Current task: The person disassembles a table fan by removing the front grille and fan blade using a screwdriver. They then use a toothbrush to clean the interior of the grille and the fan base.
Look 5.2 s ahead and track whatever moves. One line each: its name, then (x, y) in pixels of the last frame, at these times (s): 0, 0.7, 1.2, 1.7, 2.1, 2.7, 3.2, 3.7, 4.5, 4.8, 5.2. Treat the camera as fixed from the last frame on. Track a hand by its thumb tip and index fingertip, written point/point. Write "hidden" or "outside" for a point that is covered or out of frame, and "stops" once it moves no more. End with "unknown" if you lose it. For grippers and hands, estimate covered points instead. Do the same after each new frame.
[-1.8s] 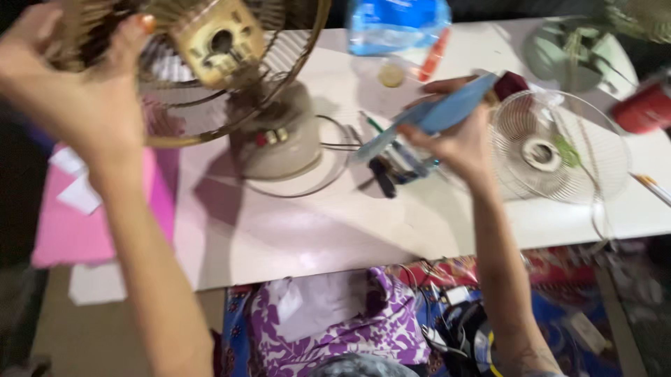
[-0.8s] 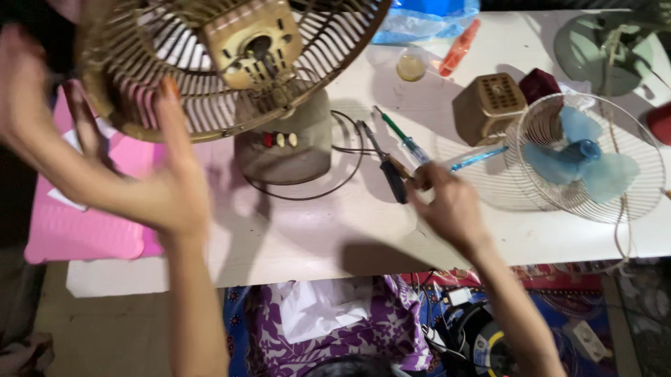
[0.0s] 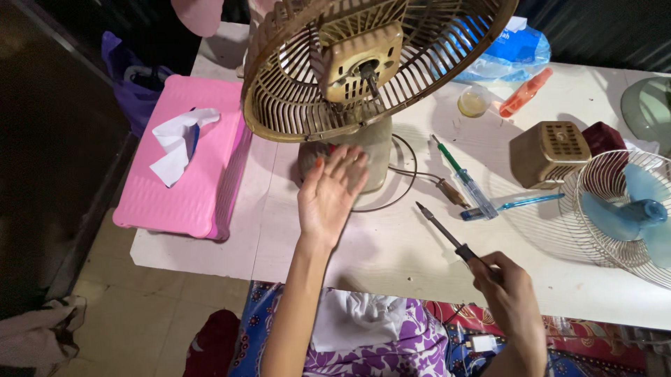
black-handled screwdriver: (459, 248) (417, 163) (420, 150) (418, 148) (418, 147) (416, 147) (412, 145) (422, 137) (435, 127) (430, 129) (429, 129)
left hand: (322, 161)/(349, 142) (348, 123)/(360, 108) (352, 123)/(364, 116) (355, 120)/(366, 114) (356, 121)/(368, 115) (356, 121)/(369, 115) (354, 120)/(368, 115) (354, 119)/(369, 114) (357, 115)/(366, 112) (383, 132)/(398, 127) (418, 123)/(431, 107)
right hand: (474, 261)/(476, 273) (437, 178)/(408, 193) (438, 161)/(412, 185) (436, 161)/(409, 184) (434, 160)/(409, 183) (428, 163)/(406, 183) (407, 167)/(397, 175) (435, 154)/(411, 157) (439, 156)/(458, 129) (436, 148)/(461, 143) (419, 174)/(476, 149)

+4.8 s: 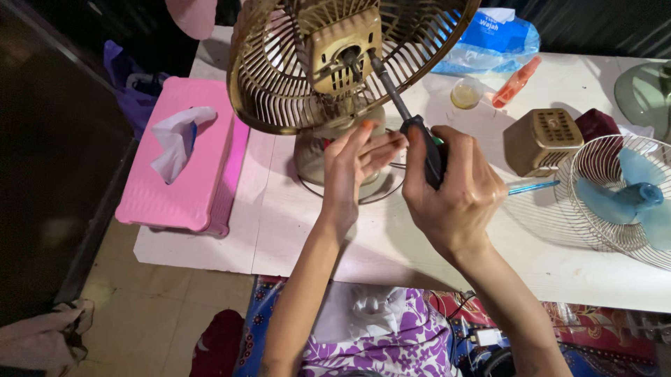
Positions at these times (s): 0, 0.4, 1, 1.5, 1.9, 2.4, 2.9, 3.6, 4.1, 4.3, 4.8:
black-handled screwdriver: (407, 117) (408, 118) (411, 118) (411, 123) (414, 122) (406, 126) (399, 130) (409, 133) (402, 128) stops
left hand: (365, 124)/(381, 120) (398, 114)/(410, 98) (401, 104)/(410, 84) (391, 103)/(402, 80) (393, 94)/(406, 77) (385, 97)/(397, 81) (377, 96)/(393, 78) (390, 101)/(400, 81) (379, 97)/(388, 79) (380, 95)/(388, 79) (380, 93)/(389, 71)
right hand: (414, 135)/(436, 127) (398, 159)/(449, 131) (424, 149)/(451, 137) (426, 147)/(445, 142) (434, 156)/(466, 138) (426, 164)/(445, 145) (419, 158)/(398, 167) (416, 163)/(415, 162) (412, 156)/(408, 156) (412, 155)/(409, 154) (437, 147)/(393, 157)

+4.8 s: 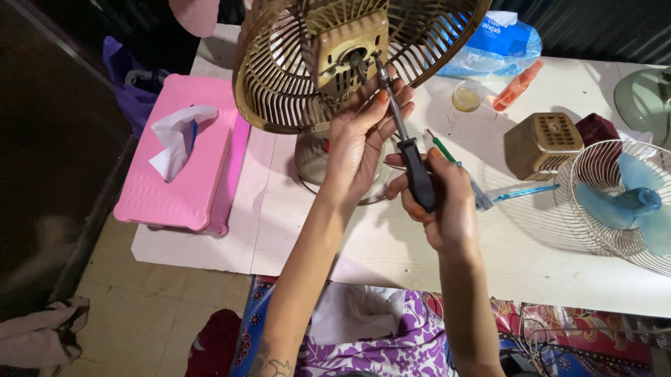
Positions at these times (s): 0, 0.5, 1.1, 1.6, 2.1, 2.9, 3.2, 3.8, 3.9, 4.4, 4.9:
black-handled screwdriver: (403, 132) (403, 134) (409, 133) (404, 136) (403, 132) (415, 117) (405, 125) (411, 111) (413, 112) (422, 126) (416, 233)
left hand: (383, 96)/(393, 74) (379, 95)/(381, 75) (384, 87)/(390, 70) (380, 96)/(378, 77) (377, 108)/(366, 81) (371, 105)/(366, 63) (371, 102)/(364, 63) (359, 101)/(352, 77) (358, 101)/(351, 74) (366, 112)/(358, 85) (422, 226)/(420, 214)
right hand: (439, 152)/(394, 161) (448, 152)/(402, 157) (426, 160)/(425, 147) (422, 157)/(412, 152) (422, 152)/(409, 148) (436, 126)/(423, 132) (418, 142)/(419, 135) (429, 116)/(411, 128) (423, 122)/(417, 120) (444, 126)/(420, 144) (418, 254)/(426, 247)

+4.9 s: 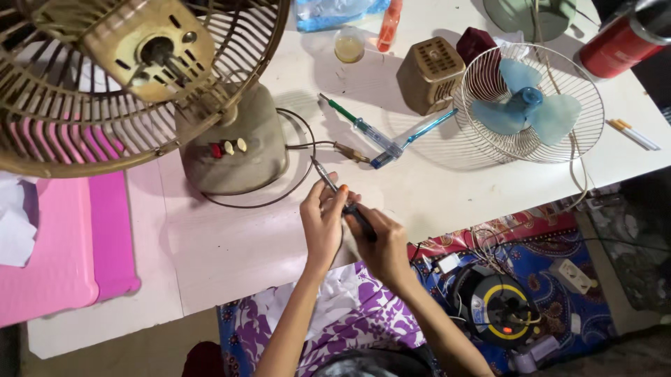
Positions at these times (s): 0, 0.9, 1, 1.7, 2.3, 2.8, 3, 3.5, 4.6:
black-handled screwdriver: (342, 199) (331, 158) (327, 162) (319, 177) (319, 177) (319, 177) (319, 177) (327, 178) (277, 125)
green screwdriver with clear handle: (362, 126) (377, 105) (362, 109) (291, 102) (291, 94) (306, 93) (361, 108) (374, 127) (358, 124)
left hand: (345, 190)/(341, 178) (335, 158)/(325, 148) (334, 154)/(315, 139) (221, 95)/(211, 74) (220, 79)/(196, 53) (211, 82)/(190, 71) (308, 154)/(287, 149) (337, 183)/(328, 186) (272, 128)/(289, 101)
right hand: (351, 219)/(357, 209) (387, 127)/(399, 123) (378, 123)/(386, 126) (318, 114)/(331, 113) (309, 104)/(324, 100) (326, 101)/(328, 102) (379, 116)/(376, 123) (379, 130)/(397, 132) (310, 140)/(294, 166)

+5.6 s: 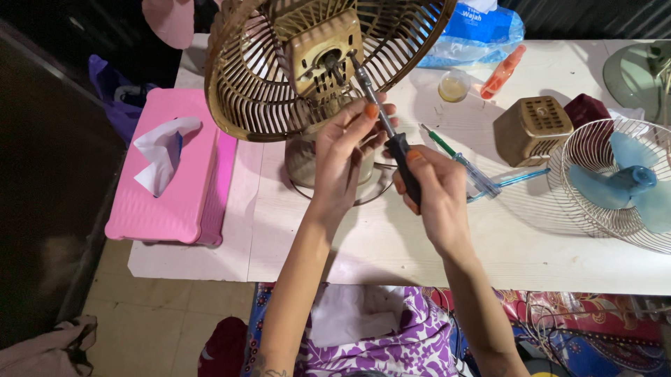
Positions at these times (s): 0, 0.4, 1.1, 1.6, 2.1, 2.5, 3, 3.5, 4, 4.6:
left hand: (370, 112)/(382, 101) (372, 107)/(382, 92) (371, 103)/(387, 91) (371, 102)/(386, 90) (368, 103)/(382, 88) (369, 98)/(362, 76) (372, 101)/(352, 65) (372, 98)/(370, 78) (377, 98)/(377, 72) (382, 108)/(379, 73)
right hand: (411, 153)/(390, 159) (429, 145)/(414, 135) (420, 153)/(419, 140) (416, 151)/(417, 138) (438, 152)/(392, 157) (439, 156)/(404, 155) (431, 163)/(408, 151) (456, 155)/(415, 142) (434, 161)/(425, 138) (420, 157)/(411, 139)

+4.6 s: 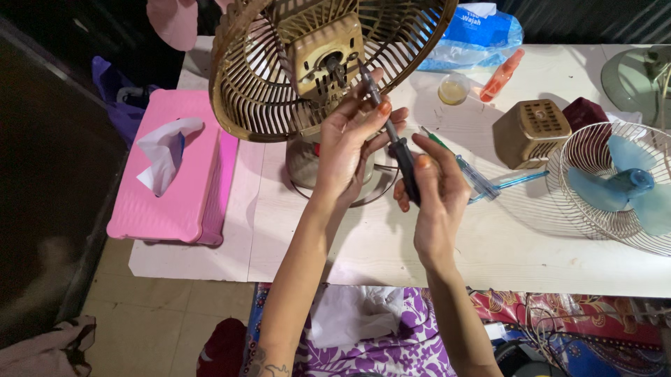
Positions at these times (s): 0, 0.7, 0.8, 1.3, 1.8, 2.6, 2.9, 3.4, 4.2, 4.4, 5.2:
black-handled screwdriver: (392, 135) (387, 183) (379, 201) stops
green screwdriver with clear handle: (461, 162) (461, 162) (453, 148) (468, 136) (379, 40) (385, 36) (402, 58) (447, 84) (542, 144) (547, 143) (495, 132)
left hand: (384, 109)/(380, 74) (391, 189)/(394, 176) (396, 201)/(403, 178) (390, 216)/(404, 200) (366, 152)/(369, 146) (342, 59)/(351, 57) (347, 63)/(337, 44) (344, 75)/(355, 71) (619, 218)/(617, 208) (620, 220)/(628, 215) (314, 186)/(315, 178)
right hand: (421, 158)/(412, 140) (465, 176)/(476, 159) (465, 177)/(480, 157) (477, 172)/(485, 178) (445, 140)/(454, 126) (424, 124)/(438, 109) (421, 124)/(433, 112) (435, 140)/(443, 132) (442, 184)/(444, 169) (438, 176)/(455, 167) (449, 158)/(458, 161)

